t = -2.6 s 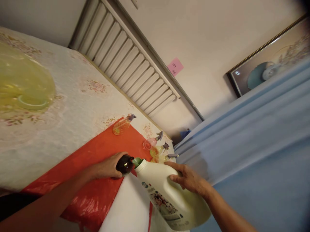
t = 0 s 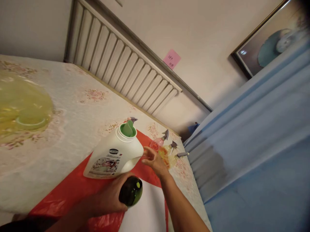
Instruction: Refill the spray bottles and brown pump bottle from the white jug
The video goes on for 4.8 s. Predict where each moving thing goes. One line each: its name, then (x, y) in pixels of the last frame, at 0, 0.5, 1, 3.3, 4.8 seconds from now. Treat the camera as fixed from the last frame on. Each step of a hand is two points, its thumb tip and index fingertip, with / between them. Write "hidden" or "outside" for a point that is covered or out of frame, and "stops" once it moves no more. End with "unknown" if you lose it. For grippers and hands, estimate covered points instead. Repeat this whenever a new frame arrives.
dark brown bottle: hidden hidden (129, 192) (126, 193) (142, 183)
black pump head with tube: hidden (155, 167) (166, 160) (141, 184) (155, 166)
right hand: (143, 160)/(143, 149) (155, 172)/(157, 170) (163, 162)/(163, 160) (134, 192)/(136, 181) (140, 193)/(154, 168)

